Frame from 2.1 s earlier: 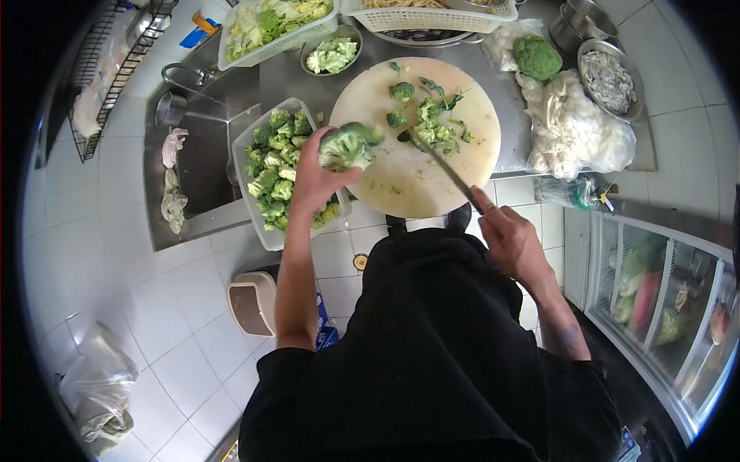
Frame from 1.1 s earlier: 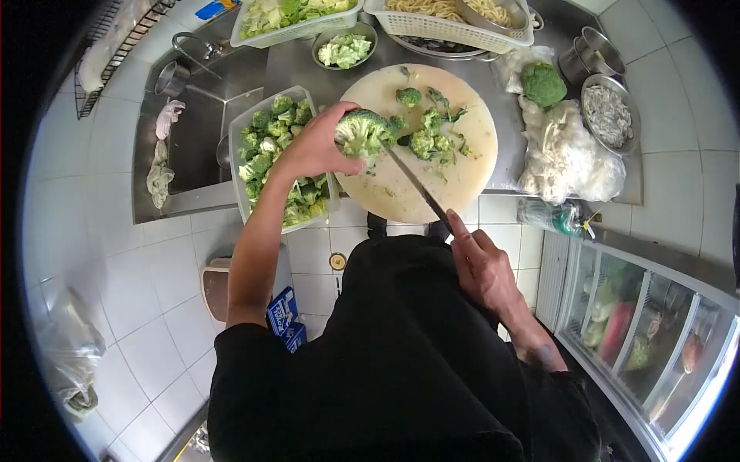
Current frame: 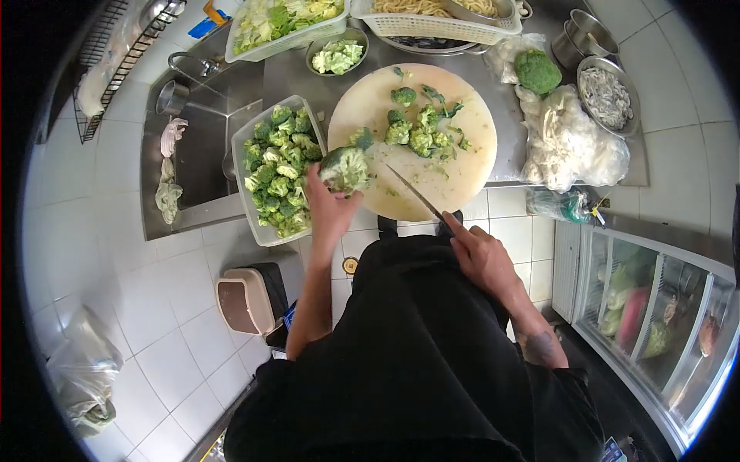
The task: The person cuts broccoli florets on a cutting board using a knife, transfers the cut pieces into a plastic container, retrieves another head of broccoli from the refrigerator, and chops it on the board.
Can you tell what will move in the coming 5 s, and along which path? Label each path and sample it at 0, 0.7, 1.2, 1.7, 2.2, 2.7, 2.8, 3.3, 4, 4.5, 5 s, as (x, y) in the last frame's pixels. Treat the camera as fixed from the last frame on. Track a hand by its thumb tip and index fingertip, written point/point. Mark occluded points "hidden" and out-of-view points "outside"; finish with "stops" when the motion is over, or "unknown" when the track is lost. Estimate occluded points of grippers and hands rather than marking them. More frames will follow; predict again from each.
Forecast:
kitchen knife: (421, 198) (421, 195) (420, 195) (419, 189) (422, 198) (429, 190) (452, 184) (421, 191) (428, 187) (423, 187) (474, 175)
partly cut broccoli head: (345, 169) (354, 156) (367, 152) (367, 138) (368, 134) (369, 134) (369, 134) (367, 132) (361, 129) (359, 127) (354, 136)
left hand: (361, 191)/(323, 160) (353, 174)/(339, 170) (368, 170)/(355, 160) (368, 165)/(358, 156) (372, 163)/(363, 155) (375, 163)/(364, 155) (375, 162)/(364, 153) (372, 161)/(362, 152) (370, 157)/(358, 148) (365, 155)/(353, 148) (347, 161)/(335, 154)
right hand: (456, 242)/(448, 211) (457, 246)/(449, 213) (457, 249)/(448, 214) (455, 250)/(449, 213) (459, 255)/(452, 222) (460, 254)/(455, 217) (466, 250)/(466, 211) (455, 253)/(451, 215) (456, 255)/(454, 213) (455, 251)/(456, 212) (491, 232)/(493, 198)

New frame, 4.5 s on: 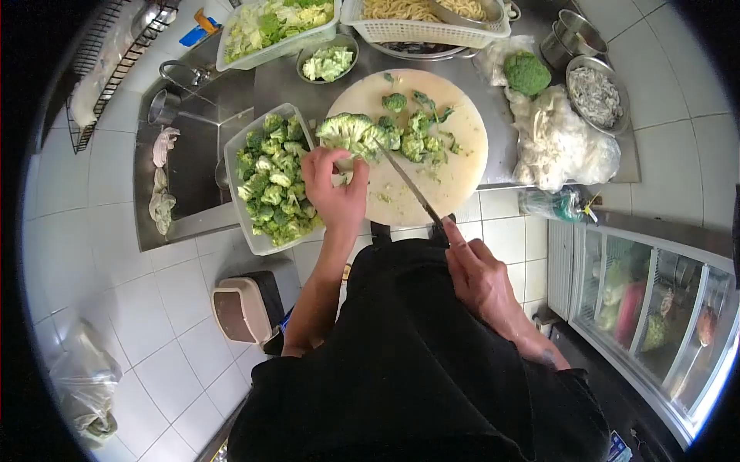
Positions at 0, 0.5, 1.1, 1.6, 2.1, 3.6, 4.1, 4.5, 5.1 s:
kitchen knife: (416, 193) (466, 179) (403, 200) (410, 194) (457, 191) (422, 200) (424, 181) (425, 183) (482, 157)
partly cut broccoli head: (351, 135) (346, 144) (349, 159) (352, 163) (348, 155) (377, 176) (360, 126) (370, 122) (357, 129)
left hand: (358, 162)/(346, 156) (340, 169)/(328, 162) (340, 170)/(333, 170) (347, 177)/(337, 175) (351, 186)/(339, 168) (371, 196)/(362, 175) (355, 161)/(358, 141) (359, 159)/(363, 138) (341, 162)/(336, 140)
right hand: (450, 255)/(450, 217) (485, 235)/(486, 202) (441, 246)/(430, 214) (450, 233)/(440, 200) (480, 232)/(477, 203) (459, 253)/(453, 217) (458, 240)/(454, 199) (454, 234)/(448, 199) (497, 213)/(499, 177)

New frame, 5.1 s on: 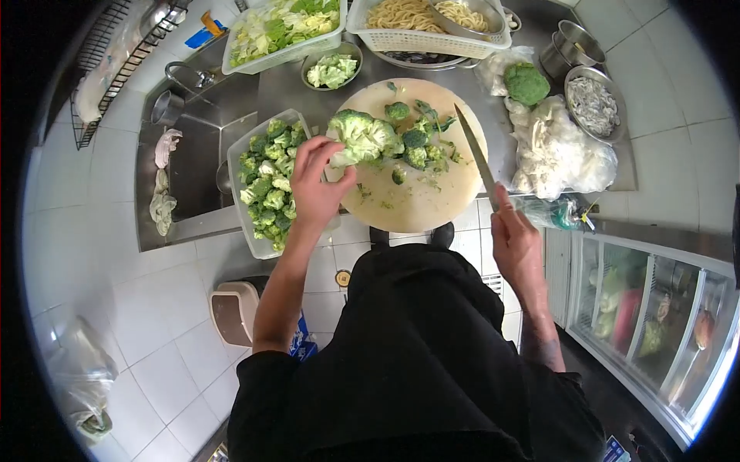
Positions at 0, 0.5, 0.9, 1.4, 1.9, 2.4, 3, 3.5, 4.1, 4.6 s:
kitchen knife: (482, 165) (470, 162) (432, 187) (425, 173) (418, 182) (425, 182) (404, 183) (396, 179) (404, 183) (396, 192)
partly cut broccoli head: (362, 136) (350, 143) (368, 161) (380, 153) (374, 151) (379, 166) (378, 170) (382, 169) (391, 166) (383, 167)
left hand: (346, 168)/(341, 146) (340, 174)/(327, 152) (349, 166)/(347, 166) (374, 170)/(366, 165) (355, 184)/(364, 168) (363, 191)/(367, 170) (380, 194)/(369, 172) (377, 192)/(369, 171) (377, 192)/(366, 174) (371, 193)/(357, 175)
right hand: (496, 219)/(498, 184) (488, 217)/(488, 181) (460, 238)/(457, 201) (452, 225)/(450, 184) (457, 240)/(448, 201) (451, 229)/(448, 192) (441, 223)/(428, 191) (430, 204)/(413, 178) (433, 208)/(416, 180) (417, 211)/(402, 183)

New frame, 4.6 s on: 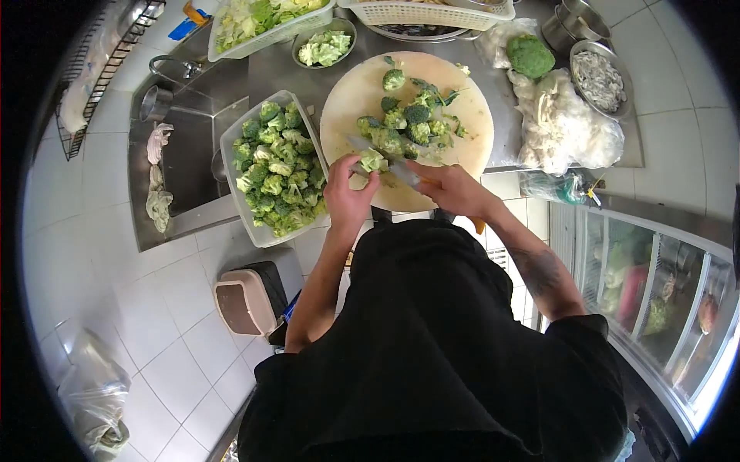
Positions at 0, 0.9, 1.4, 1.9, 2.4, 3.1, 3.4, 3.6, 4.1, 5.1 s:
kitchen knife: (400, 171) (428, 161) (459, 174) (429, 186) (440, 183) (399, 183) (402, 186) (382, 190) (387, 197) (464, 165)
partly cut broccoli head: (385, 146) (388, 151) (402, 142) (377, 164) (370, 173) (370, 171) (368, 185) (368, 187) (366, 186) hidden
pale broccoli stem piece: (372, 161) (296, 106) (316, 117) stops
left hand: (373, 173)/(357, 155) (282, 112)/(276, 110) (403, 163)/(395, 120) (381, 181)/(348, 136) (366, 189)/(352, 175) (366, 180)/(352, 165) (363, 197)/(348, 194) (367, 198)/(353, 199) (366, 199)/(346, 192) (381, 151)/(353, 113)
right hand: (424, 190)/(406, 161) (454, 204)/(450, 172) (479, 221)/(483, 189) (464, 231)/(457, 198) (462, 224)/(455, 196) (438, 219)/(423, 189) (435, 223)/(422, 189) (420, 228)/(404, 196) (425, 230)/(408, 200) (482, 214)/(484, 183)

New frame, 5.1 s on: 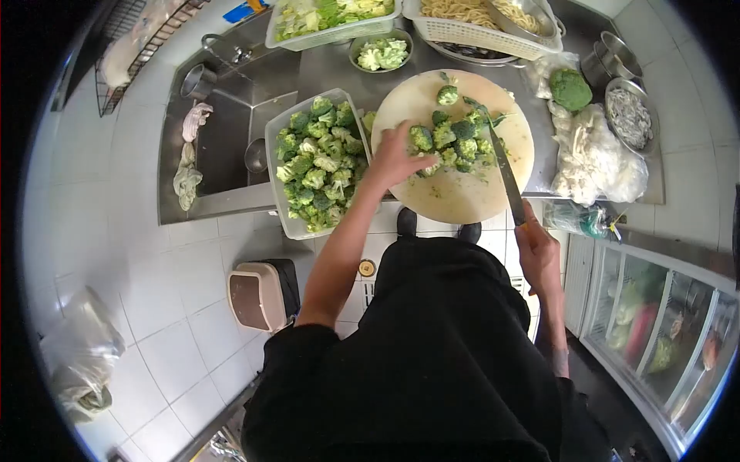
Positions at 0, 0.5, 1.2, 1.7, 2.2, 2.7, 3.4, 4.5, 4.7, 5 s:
kitchen knife: (510, 182) (516, 186) (532, 198) (539, 208) (536, 197) (537, 192) (553, 209) (546, 192) (558, 202) (556, 204)
bunch of broccoli florets: (451, 136) (451, 136) (451, 136) (462, 127) (459, 125) (304, 127) hidden hidden hidden hidden
left hand: (432, 160)/(408, 120) (430, 162)/(427, 137) (455, 155)/(440, 106) (481, 163)/(459, 122) (469, 147)/(446, 106) (317, 129)/(291, 115) (468, 115)/(455, 94) (360, 120)/(358, 103) (356, 122)/(352, 107) (477, 170)/(473, 146)
right hand: (522, 230)/(526, 201) (526, 235)/(533, 205) (536, 243)/(542, 216) (540, 250)/(549, 224) (540, 242)/(548, 215) (541, 237)/(548, 211) (552, 252)/(562, 228) (547, 241)/(556, 214) (554, 250)/(564, 225) (553, 248)/(562, 225)

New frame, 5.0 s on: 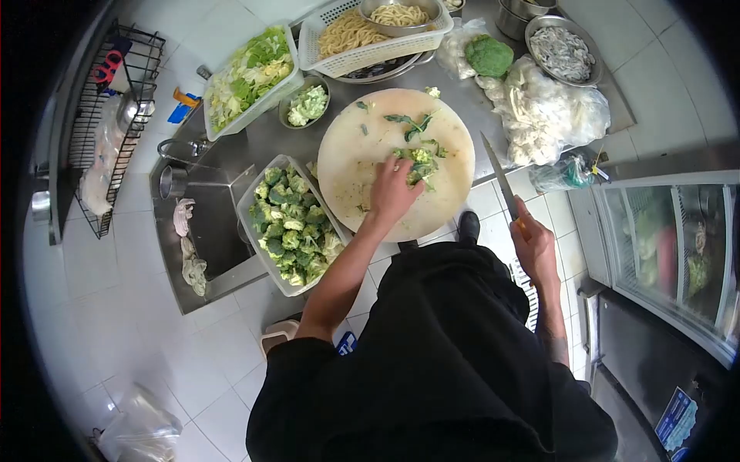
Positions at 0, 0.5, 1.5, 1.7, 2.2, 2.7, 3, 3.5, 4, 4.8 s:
kitchen knife: (503, 182) (499, 181) (457, 181) (475, 202) (487, 194) (543, 195) (564, 201) (551, 159) (567, 181) (581, 180)
whole green broccoli head: (489, 55) (489, 55) (489, 55) (489, 55) (489, 55) (489, 55) (489, 55) (489, 55) (489, 55) (455, 124)
pale broccoli stem piece: (312, 169) (312, 169) hidden hidden (281, 114) hidden hidden hidden hidden hidden
handful of small broccoli pieces: (414, 165) (424, 152) hidden hidden hidden hidden hidden hidden hidden hidden
left hand: (417, 181)/(404, 161) (429, 158)/(429, 148) (319, 178)/(317, 160) (327, 176)/(330, 162) (286, 110)/(281, 111) (445, 84)/(441, 77) (453, 94)/(448, 92) (281, 159)/(271, 164) (493, 81)/(484, 63) (466, 148)/(436, 112)
right hand: (516, 227)/(518, 201) (515, 219)/(517, 191) (475, 227)/(479, 198) (481, 251)/(490, 223) (490, 246)/(499, 217) (541, 241)/(550, 216) (567, 233)/(571, 212) (569, 187)/(565, 164) (574, 223)/(578, 201) (585, 224)/(591, 200)

